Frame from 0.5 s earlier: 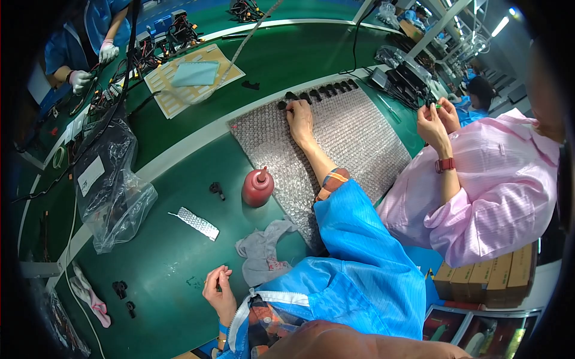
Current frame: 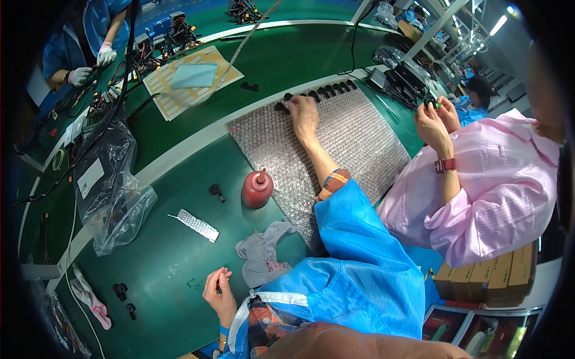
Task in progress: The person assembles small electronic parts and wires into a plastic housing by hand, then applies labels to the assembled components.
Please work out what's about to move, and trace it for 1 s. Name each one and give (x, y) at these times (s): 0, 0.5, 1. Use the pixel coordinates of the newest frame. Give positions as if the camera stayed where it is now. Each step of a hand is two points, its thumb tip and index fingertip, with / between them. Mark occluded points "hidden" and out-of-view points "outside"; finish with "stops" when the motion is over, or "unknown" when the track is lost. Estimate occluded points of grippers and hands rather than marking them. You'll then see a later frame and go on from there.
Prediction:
right hand: (290, 108)/(292, 104) (297, 107)/(301, 104) (313, 107)/(317, 103)

